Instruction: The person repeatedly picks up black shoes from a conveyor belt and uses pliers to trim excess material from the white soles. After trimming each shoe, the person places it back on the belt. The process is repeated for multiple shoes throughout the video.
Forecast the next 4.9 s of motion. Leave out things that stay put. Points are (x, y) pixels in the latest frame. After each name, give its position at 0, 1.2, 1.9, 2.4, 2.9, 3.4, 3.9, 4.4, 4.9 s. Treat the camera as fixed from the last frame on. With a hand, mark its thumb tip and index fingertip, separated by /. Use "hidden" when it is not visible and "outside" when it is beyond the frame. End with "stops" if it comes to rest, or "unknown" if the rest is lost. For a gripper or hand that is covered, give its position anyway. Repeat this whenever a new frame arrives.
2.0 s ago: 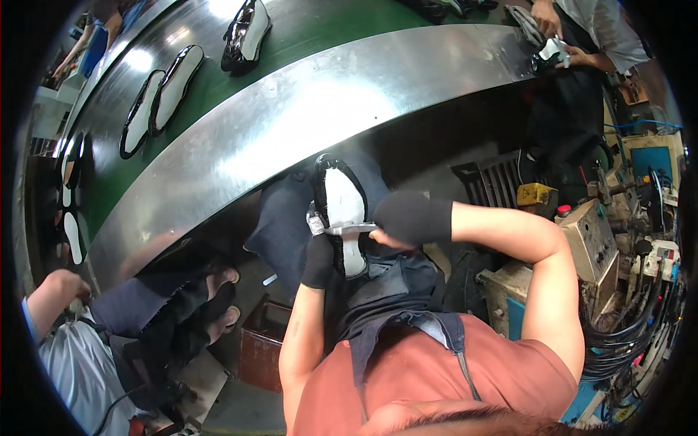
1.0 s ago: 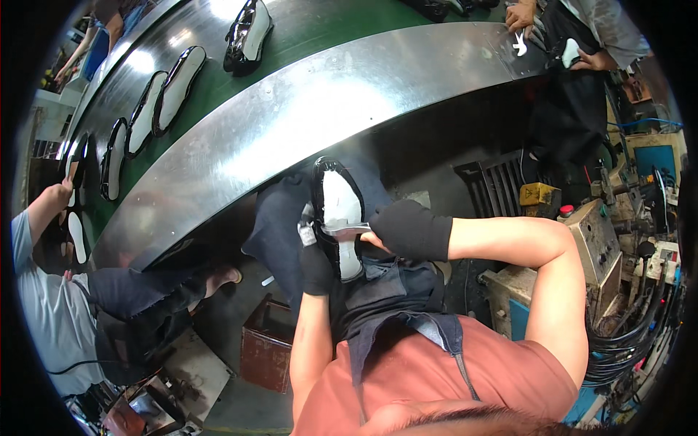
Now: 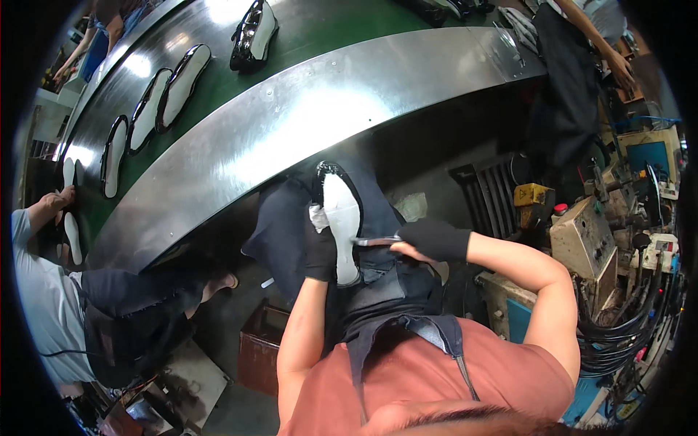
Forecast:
metal lasting pliers: (384, 241) (393, 217) (388, 212) (388, 209) (354, 227) (324, 227) (339, 224) (383, 301) (343, 230)
black patent shoe with white sole: (341, 221) (324, 51) (348, 14) stops
black patent shoe with white sole: (254, 35) (254, 35) (276, 24) (311, 234) (332, 217) (314, 222) (324, 221) (338, 277) (322, 230)
left hand: (320, 211)/(322, 203) (298, 53)/(308, 46) (271, 34)/(269, 39) (297, 231)/(278, 203) (285, 181)/(327, 177) (285, 189)/(312, 184) (294, 194)/(323, 188) (320, 283)/(314, 238) (293, 221)/(315, 213)
right hand: (394, 250)/(408, 247) (401, 223)/(391, 219) (396, 215)/(379, 213) (397, 213)/(379, 208) (369, 239)/(354, 254) (332, 241)/(333, 245) (347, 237)/(354, 258) (389, 309)/(385, 298) (355, 249)/(363, 256)

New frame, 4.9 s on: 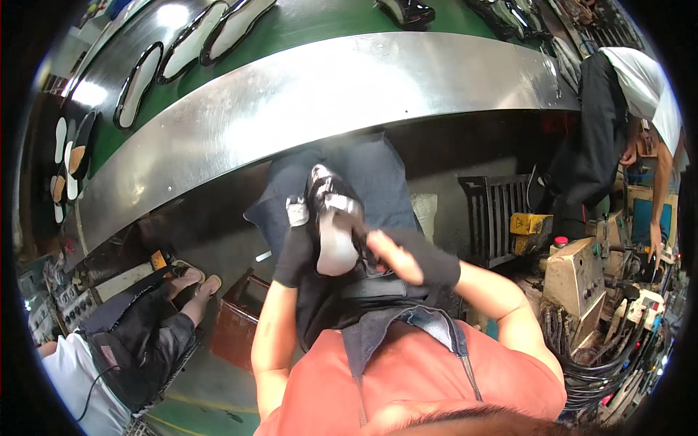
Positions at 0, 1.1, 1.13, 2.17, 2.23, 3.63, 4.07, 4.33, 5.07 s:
metal lasting pliers: (358, 226) (380, 217) (384, 209) (376, 252) (380, 249) (415, 237) (394, 233) (380, 246) (364, 287)
black patent shoe with white sole: (335, 221) (350, 218) (349, 218) (348, 212) (345, 211) (332, 247) (355, 212) (373, 205) (346, 194)
left hand: (305, 206)/(328, 201) (339, 202)/(324, 184) (342, 204)/(321, 184) (342, 244)/(353, 239) (346, 239)/(348, 231) (305, 282)/(282, 254) (351, 244)/(336, 211) (372, 251)/(341, 221) (345, 209)/(324, 187)
right hand: (368, 248)/(373, 255) (387, 216)/(415, 231) (391, 214)/(420, 218) (382, 261)/(405, 260) (388, 258)/(410, 253) (423, 253)/(428, 257) (407, 248)/(415, 256) (393, 253)/(411, 251) (382, 284)/(392, 269)

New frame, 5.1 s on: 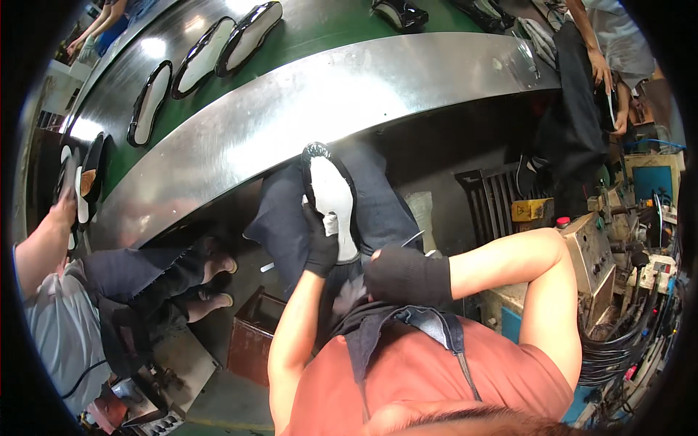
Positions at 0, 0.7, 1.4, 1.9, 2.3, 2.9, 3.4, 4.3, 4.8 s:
metal lasting pliers: (358, 289) (369, 211) (376, 249) (389, 222) (404, 217) (396, 217) (397, 213) (352, 186) (347, 229)
black patent shoe with white sole: (332, 202) (346, 201) (346, 207) (343, 212) (340, 204) (369, 4) stops
black patent shoe with white sole: (249, 38) (249, 38) (249, 38) (249, 38) (249, 38) (249, 38) outside (329, 223) (335, 231)
left hand: (332, 216)/(312, 197) (334, 202)/(323, 186) (341, 201)/(330, 188) (340, 225)/(319, 197) (337, 194)/(332, 177) (284, 76)/(260, 54) (265, 29)/(276, 32) (326, 203)/(313, 178) (283, 185)/(321, 178)
right hand: (375, 285)/(383, 269) (381, 219)/(398, 213) (393, 260)/(412, 244) (393, 234)/(400, 241) (406, 225)/(397, 215) (401, 222)/(387, 220) (402, 221)/(392, 209) (362, 207)/(365, 220) (359, 220)/(346, 242)

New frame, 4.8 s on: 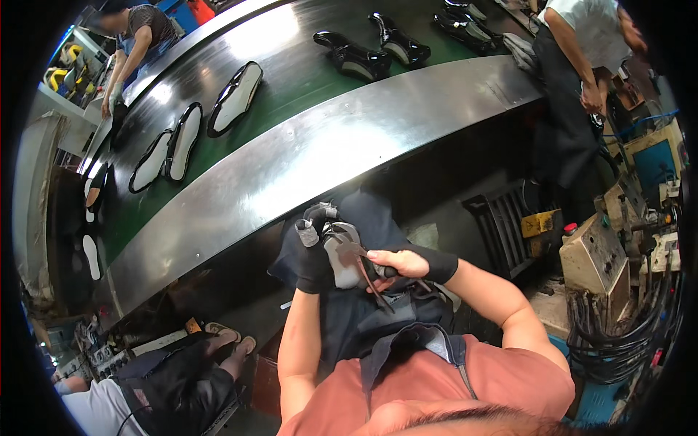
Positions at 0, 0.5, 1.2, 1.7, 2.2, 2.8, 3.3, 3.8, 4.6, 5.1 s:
metal lasting pliers: (360, 262) (346, 250) (346, 255) (343, 260) (373, 306) (345, 272) (364, 248) (368, 257) (383, 279) (369, 291)
black patent shoe with white sole: (341, 251) (338, 246) (333, 247) (325, 254) (334, 283) (330, 263) (348, 269) (353, 264) (351, 271) (347, 261)
left hand: (301, 226)/(334, 218) (309, 219)/(331, 214) (304, 226)/(327, 219) (294, 244)/(323, 229) (354, 308)/(310, 259) (304, 264)/(330, 256) (354, 276)/(333, 258) (335, 245)/(340, 248) (349, 301)/(332, 284) (353, 299)/(360, 289)
right hand: (370, 252)/(360, 273) (355, 265)/(358, 270) (355, 258)/(360, 283) (351, 271)/(350, 286) (366, 323)/(355, 312) (356, 290)/(367, 300) (372, 252)/(381, 264) (374, 255)/(399, 272) (390, 283)/(402, 290) (377, 295)/(392, 288)

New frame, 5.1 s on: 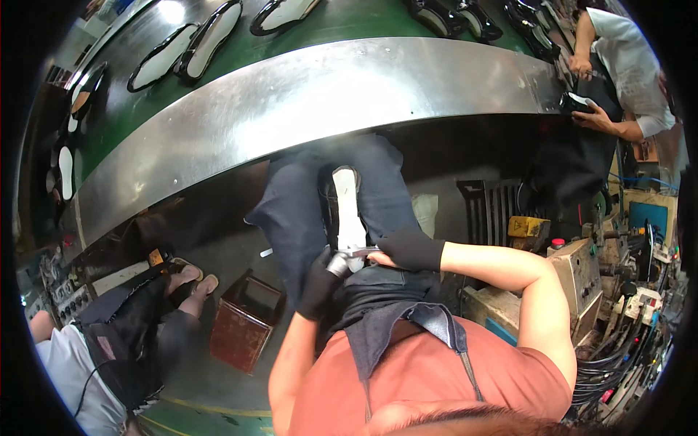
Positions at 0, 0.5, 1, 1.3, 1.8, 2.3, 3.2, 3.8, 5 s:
metal lasting pliers: (363, 253) (369, 244) (387, 264) (347, 311) (399, 256) (400, 238) (382, 233) (379, 217) (383, 218)
black patent shoe with white sole: (347, 216) (350, 213) (350, 224) (356, 220) (351, 229) (353, 210) (340, 196) (356, 204) (352, 204)
left hand: (345, 259)/(351, 248) (352, 247)/(351, 241) (343, 254)/(352, 254) (369, 268)/(362, 248) (336, 285)/(318, 255) (336, 230)/(336, 213) (342, 212)/(316, 195) (328, 197)/(357, 199) (322, 203)/(338, 200)
right hand: (372, 260)/(387, 254) (380, 256)/(395, 255) (400, 275)/(407, 275) (368, 311)/(375, 289) (413, 267)/(420, 261) (413, 255)/(416, 263) (401, 239)/(401, 234) (390, 214)/(384, 240) (395, 223)/(402, 240)

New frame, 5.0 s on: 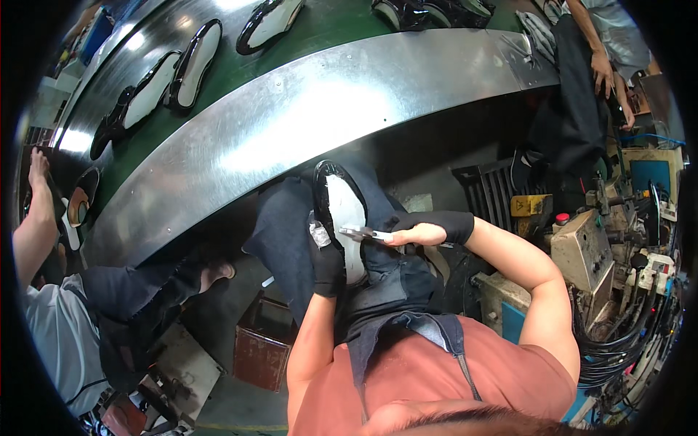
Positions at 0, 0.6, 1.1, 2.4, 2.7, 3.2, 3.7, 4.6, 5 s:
metal lasting pliers: (373, 234) (386, 233) (348, 327) (394, 240) (393, 238) (393, 230) (348, 212) (342, 234) (340, 232)
black patent shoe with white sole: (342, 221) (341, 218) (347, 219) outside stops
black patent shoe with white sole: (270, 24) (270, 24) (270, 24) (270, 24) (292, 10) (261, 70) (340, 254) (329, 223) (329, 225)
left hand: (311, 227)/(329, 219) (340, 224)/(319, 209) (366, 254)/(326, 214) (378, 116)/(380, 92) (291, 34)/(267, 20) (264, 114)/(284, 112) (343, 266)/(325, 229) (289, 192)/(333, 191) (295, 203)/(329, 195)
right hand: (385, 239)/(396, 252) (405, 249)/(416, 238) (371, 286)/(383, 270) (399, 245)/(391, 262) (400, 245)/(394, 264) (400, 239)/(386, 246) (357, 248)/(363, 234) (353, 246)/(344, 265) (352, 247)/(336, 245)

